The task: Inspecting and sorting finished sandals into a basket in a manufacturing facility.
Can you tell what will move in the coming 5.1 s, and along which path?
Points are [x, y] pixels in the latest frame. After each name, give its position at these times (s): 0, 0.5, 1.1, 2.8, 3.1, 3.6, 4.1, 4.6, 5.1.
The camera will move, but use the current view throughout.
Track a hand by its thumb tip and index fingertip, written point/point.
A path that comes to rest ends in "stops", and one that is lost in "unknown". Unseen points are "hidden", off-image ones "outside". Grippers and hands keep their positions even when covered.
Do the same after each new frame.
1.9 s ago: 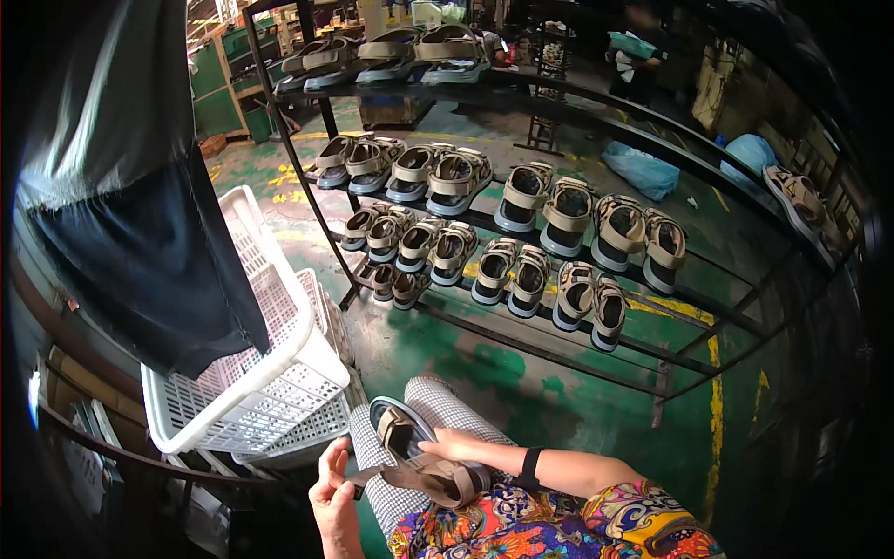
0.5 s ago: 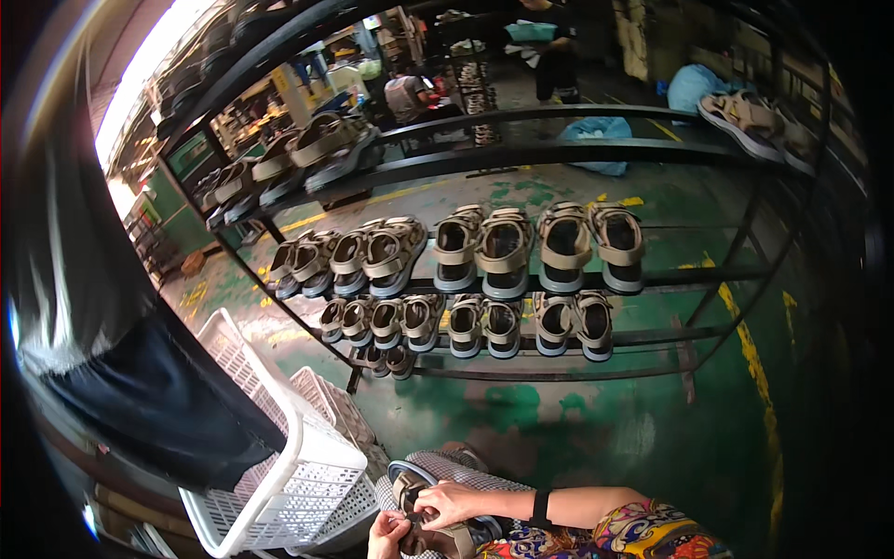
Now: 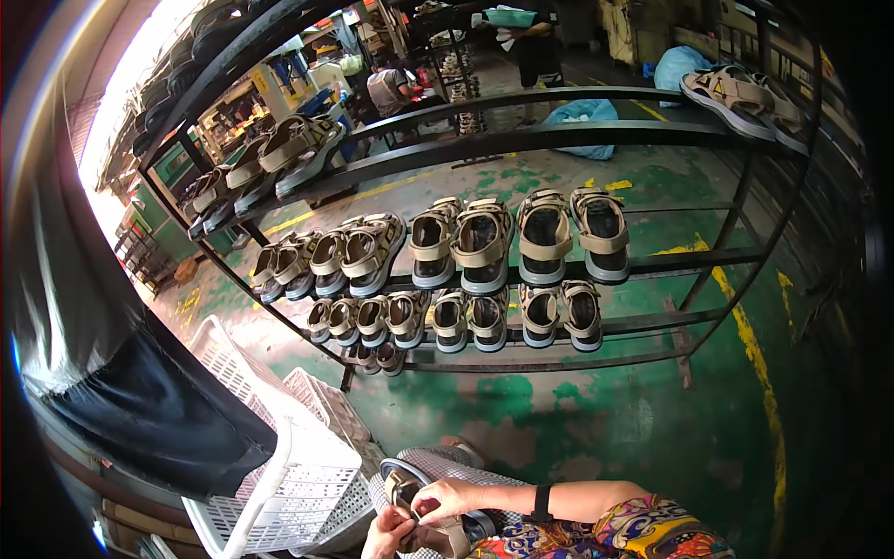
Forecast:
beige strap sandal with black sole: [430, 509] [426, 517] [398, 514] [354, 543] [360, 530] [381, 452] [359, 140] [353, 119] hidden
left hand: [407, 519]/[404, 519] [428, 522]/[416, 508] [418, 513]/[403, 495] [373, 537]/[400, 513] [394, 522]/[413, 505] [402, 477]/[392, 465] [449, 505]/[457, 492] [395, 539]/[402, 524] [229, 470]/[231, 465]
right hand: [424, 525]/[417, 511] [420, 513]/[414, 498] [436, 459]/[430, 439] outside outside [448, 499]/[443, 461] [379, 195]/[377, 189] [368, 144]/[383, 145] [438, 341]/[443, 331]

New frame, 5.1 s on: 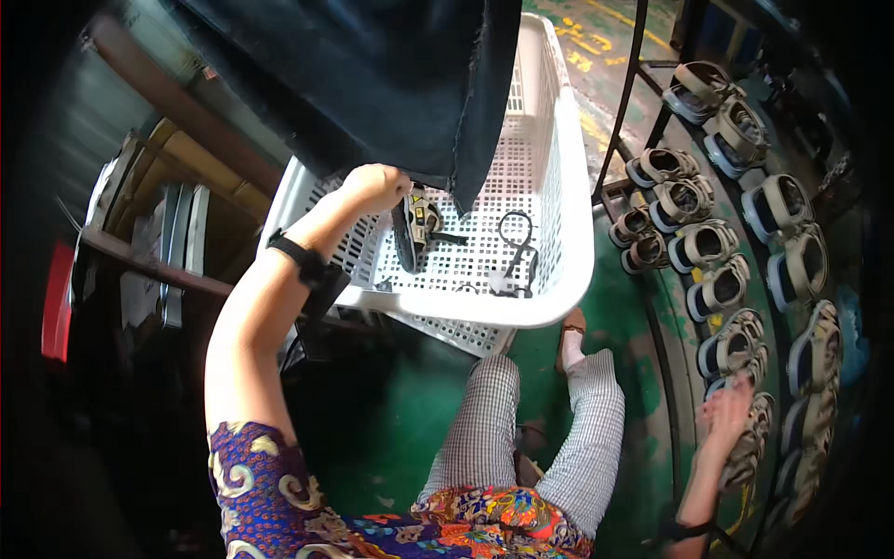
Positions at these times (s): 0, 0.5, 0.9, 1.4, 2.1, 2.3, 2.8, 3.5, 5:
beige strap sandal with black sole: [416, 226] [409, 222] [405, 207] [596, 366] [549, 483] [548, 473] [551, 477] [555, 482] [565, 471]
left hand: [403, 190]/[409, 183] [411, 251]/[411, 250] [389, 218]/[385, 198] [585, 495]/[584, 430] [516, 471]/[514, 449] [523, 467]/[532, 448] [521, 475]/[528, 456] [547, 499]/[541, 478] [563, 492]/[562, 465]
right hand: [728, 390]/[730, 378] [601, 430]/[600, 424] [591, 412]/[589, 405] [511, 422]/[579, 380] [563, 495]/[560, 473] [569, 494]/[593, 465] [553, 488]/[555, 455] [530, 491]/[533, 485] [570, 475]/[581, 477]

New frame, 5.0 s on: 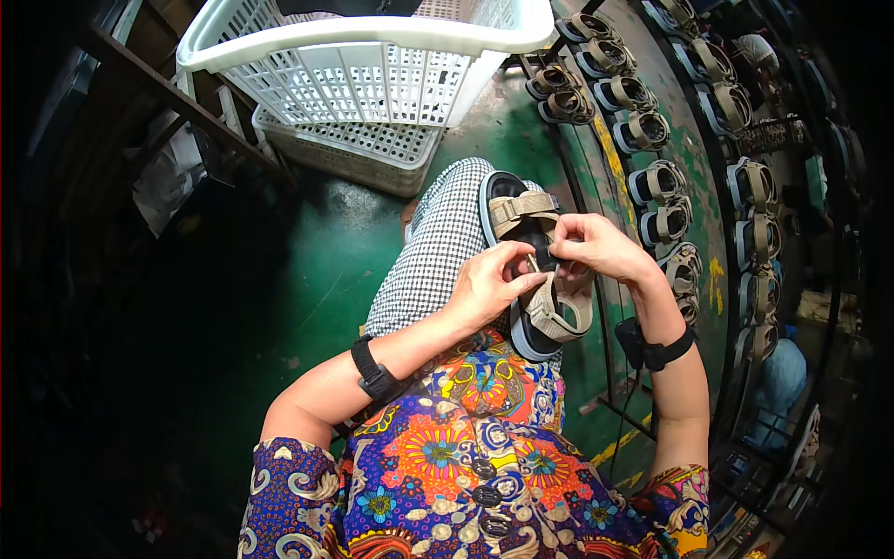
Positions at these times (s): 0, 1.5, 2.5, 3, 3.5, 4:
beige strap sandal with black sole: [532, 263] [530, 265] [505, 252] [490, 219] [500, 216] [736, 189]
left hand: [541, 281]/[531, 251] [446, 231]/[453, 213] [497, 292]/[487, 273] [475, 249]/[514, 243] [474, 230]/[481, 216] [657, 223]/[671, 197]
right hand: [552, 245]/[563, 250] [556, 287]/[564, 225] [534, 332]/[538, 287] [499, 410]/[488, 379] [513, 352]/[526, 304] [660, 301]/[664, 273]

